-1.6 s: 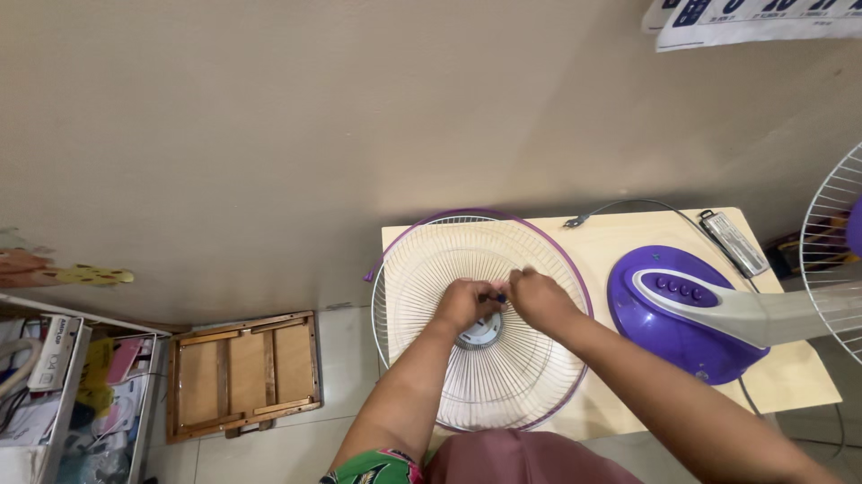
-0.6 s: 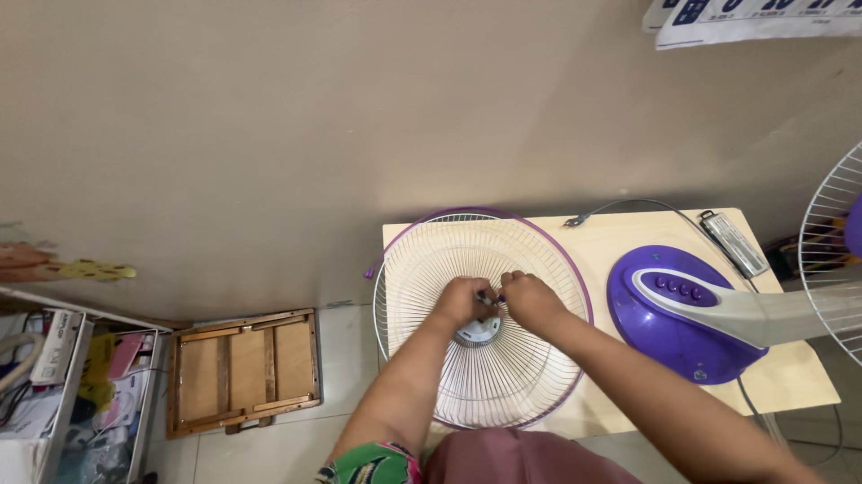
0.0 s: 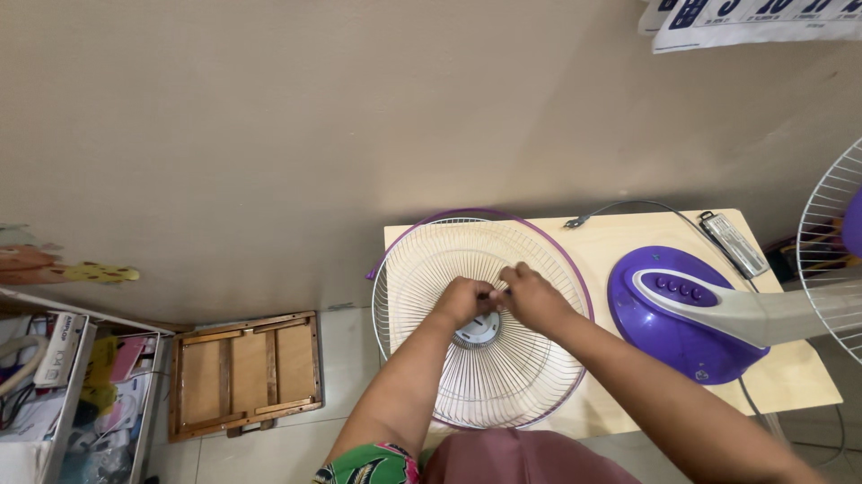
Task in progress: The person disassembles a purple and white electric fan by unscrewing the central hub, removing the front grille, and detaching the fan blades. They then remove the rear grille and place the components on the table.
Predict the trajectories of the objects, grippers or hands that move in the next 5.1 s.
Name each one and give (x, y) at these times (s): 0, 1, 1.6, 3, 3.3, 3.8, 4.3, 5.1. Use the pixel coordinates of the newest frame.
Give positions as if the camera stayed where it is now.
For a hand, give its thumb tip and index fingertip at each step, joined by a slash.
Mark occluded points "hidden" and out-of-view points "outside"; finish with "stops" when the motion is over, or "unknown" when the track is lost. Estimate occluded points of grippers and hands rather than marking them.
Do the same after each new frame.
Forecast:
small blue-handled screwdriver: hidden (496, 294) (514, 294) (470, 294) stops
left hand: (499, 304)/(499, 303) (483, 300)/(487, 300) (467, 316)/(474, 311) (453, 314)/(454, 290) (452, 313)/(451, 296) stops
right hand: (497, 297)/(506, 282) (504, 290)/(492, 278) (521, 288)/(517, 284) (482, 298)/(472, 296) stops

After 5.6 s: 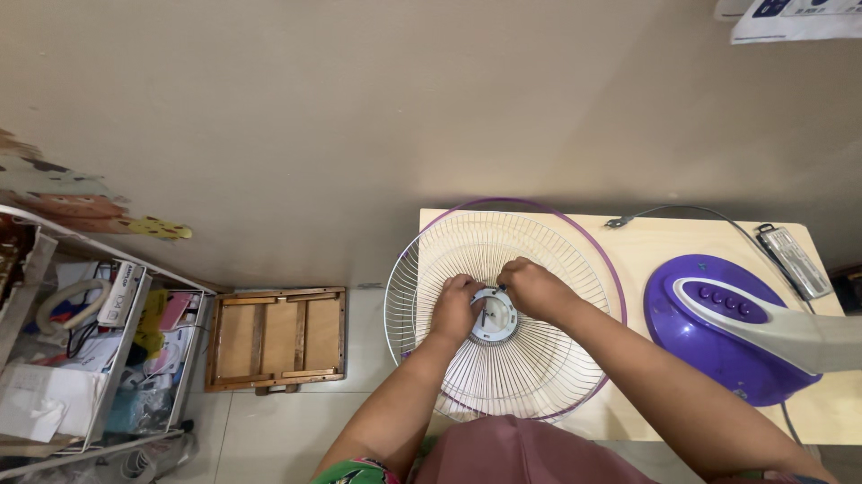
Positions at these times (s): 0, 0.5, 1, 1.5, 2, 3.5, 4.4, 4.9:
left hand: (482, 304)/(483, 286) (493, 307)/(489, 280) (495, 297)/(498, 284) stops
right hand: (512, 289)/(502, 286) (509, 295)/(492, 289) (498, 289)/(510, 290) (506, 305)/(498, 295) (493, 282)/(506, 276) (494, 294)/(507, 284) (503, 301)/(499, 286) (498, 301)/(509, 288)

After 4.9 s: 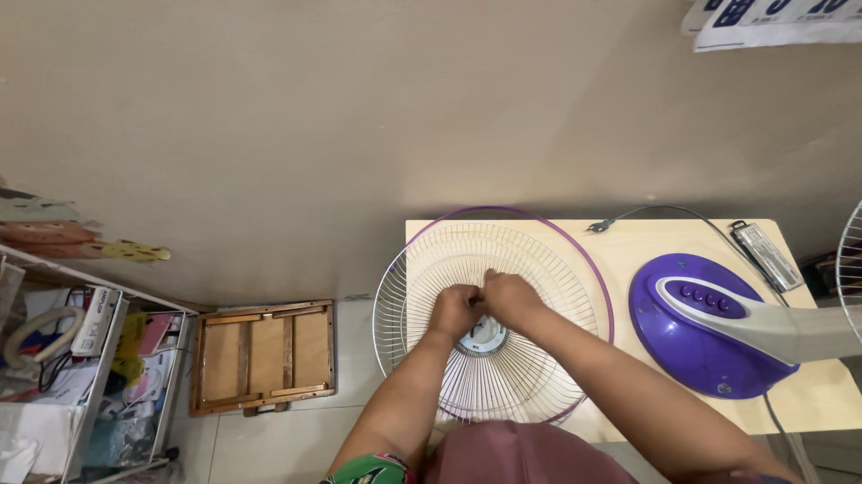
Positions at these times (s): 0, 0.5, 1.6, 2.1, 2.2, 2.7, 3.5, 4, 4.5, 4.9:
small blue-handled screwdriver: hidden hidden hidden hidden hidden hidden hidden hidden (483, 302) (500, 292)
right hand: (486, 307)/(496, 293) (473, 295)/(493, 285) (479, 289)/(495, 287) (488, 307)/(481, 304) (494, 308)/(477, 305) (484, 309)/(491, 298) (490, 306)/(488, 294) (476, 294)/(497, 298) (502, 306)/(497, 309) (507, 299)/(500, 291)

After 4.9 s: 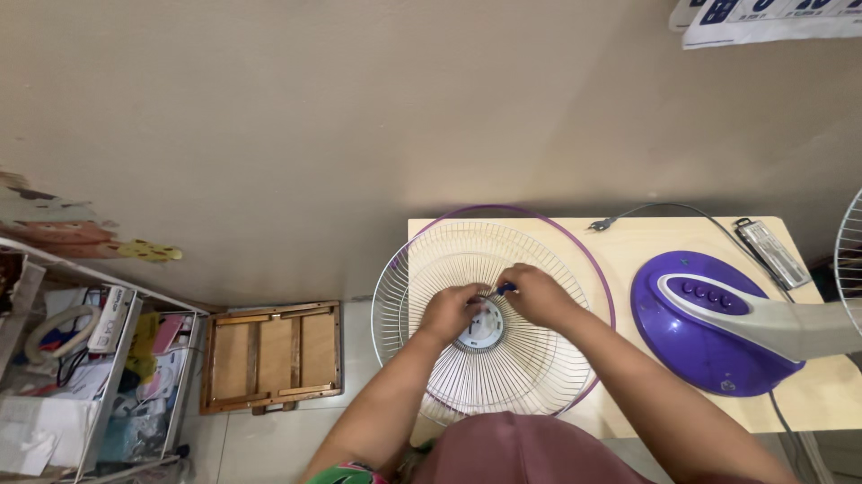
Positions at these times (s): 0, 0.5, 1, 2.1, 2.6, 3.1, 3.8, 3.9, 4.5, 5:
small blue-handled screwdriver: (502, 289) (523, 300) (488, 307) (505, 294) (531, 312) (484, 327) (474, 328) (471, 329) (470, 327) (477, 329)
left hand: (483, 309)/(489, 289) (483, 319)/(488, 297) (466, 315)/(461, 299) (469, 315)/(462, 287) (425, 299)/(421, 281) (407, 328)/(384, 310) (485, 366)/(449, 306) (484, 367)/(444, 306) (474, 362)/(442, 302) (477, 364)/(446, 301)
right hand: (509, 295)/(502, 288) (528, 301)/(523, 289) (492, 319)/(496, 301) (497, 305)/(505, 288) (514, 314)/(529, 322) (466, 340)/(477, 334) (461, 352)/(477, 340) (458, 351)/(476, 335) (457, 349)/(476, 334) (465, 329)/(475, 322)

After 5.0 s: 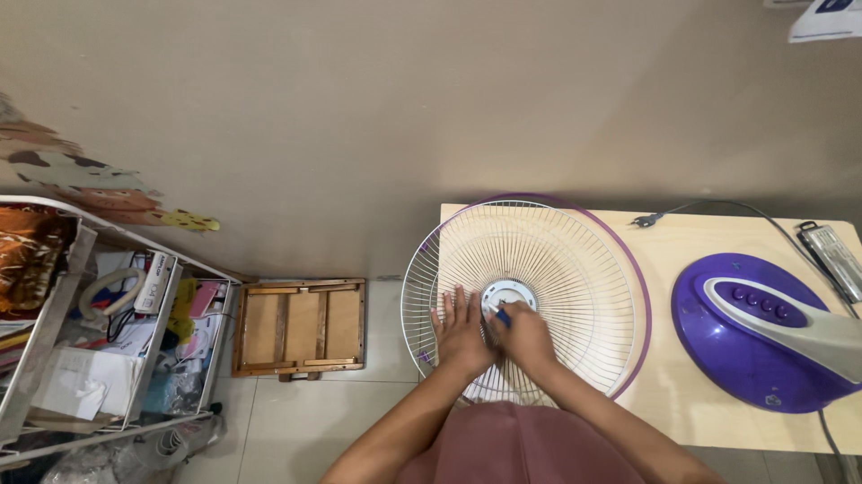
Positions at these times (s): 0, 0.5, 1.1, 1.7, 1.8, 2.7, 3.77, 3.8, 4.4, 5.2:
white wire front grille with purple rim: (510, 304) (509, 305) (513, 305) (531, 289) (538, 291) (752, 346) stops
small blue-handled screwdriver: (502, 317) (525, 291) (610, 275) (643, 286) (657, 297) outside hidden hidden hidden outside
purple and white electric fan: (784, 331) (784, 331) (784, 331) (784, 331) (784, 331) outside outside outside outside hidden
left hand: (501, 351)/(471, 288) (508, 349)/(478, 293) (469, 293)/(450, 253) (448, 261)/(421, 236) (453, 254)/(426, 223) (766, 346)/(778, 291) outside outside outside outside
right hand: (490, 316)/(501, 310) (520, 301)/(524, 288) (590, 280)/(605, 259) (614, 286)/(637, 290) (631, 292)/(655, 296) outside outside outside outside outside

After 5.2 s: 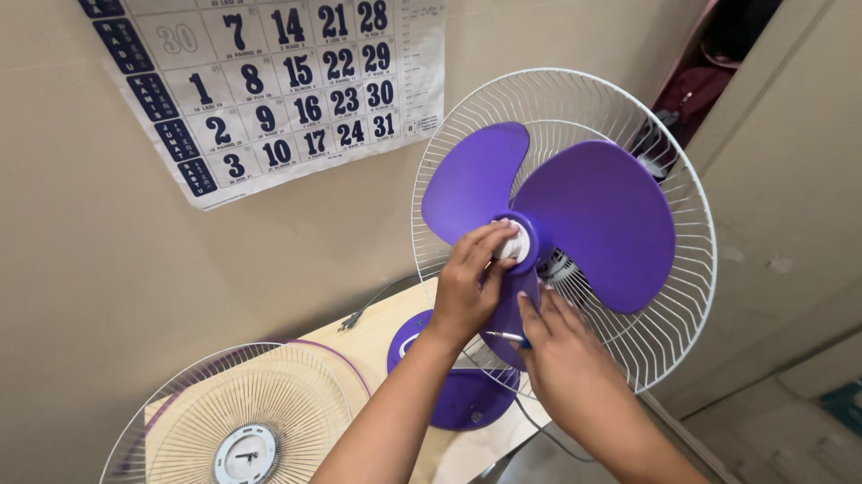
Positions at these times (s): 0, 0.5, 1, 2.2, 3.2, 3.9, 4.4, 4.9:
small blue-handled screwdriver: (516, 339) (540, 319) (547, 310) (540, 304) (533, 304) (536, 308) (721, 305) (684, 296)
purple and white electric fan: (550, 276) (550, 276) (550, 276) (550, 276) (550, 276) (550, 276) (587, 267) (609, 295)
left hand: (509, 259)/(512, 229) (505, 260)/(516, 230) (515, 258)/(507, 222) (522, 253)/(505, 227) (519, 243)/(498, 220) (513, 250)/(493, 220) (596, 413)/(581, 349) (578, 378)/(595, 353)
right hand: (521, 352)/(528, 297) (538, 329)/(542, 281) (543, 316)/(559, 268) (537, 319)/(554, 271) (536, 314)/(539, 270) (532, 315)/(541, 270) (694, 270)/(721, 239) (653, 271)/(687, 223)

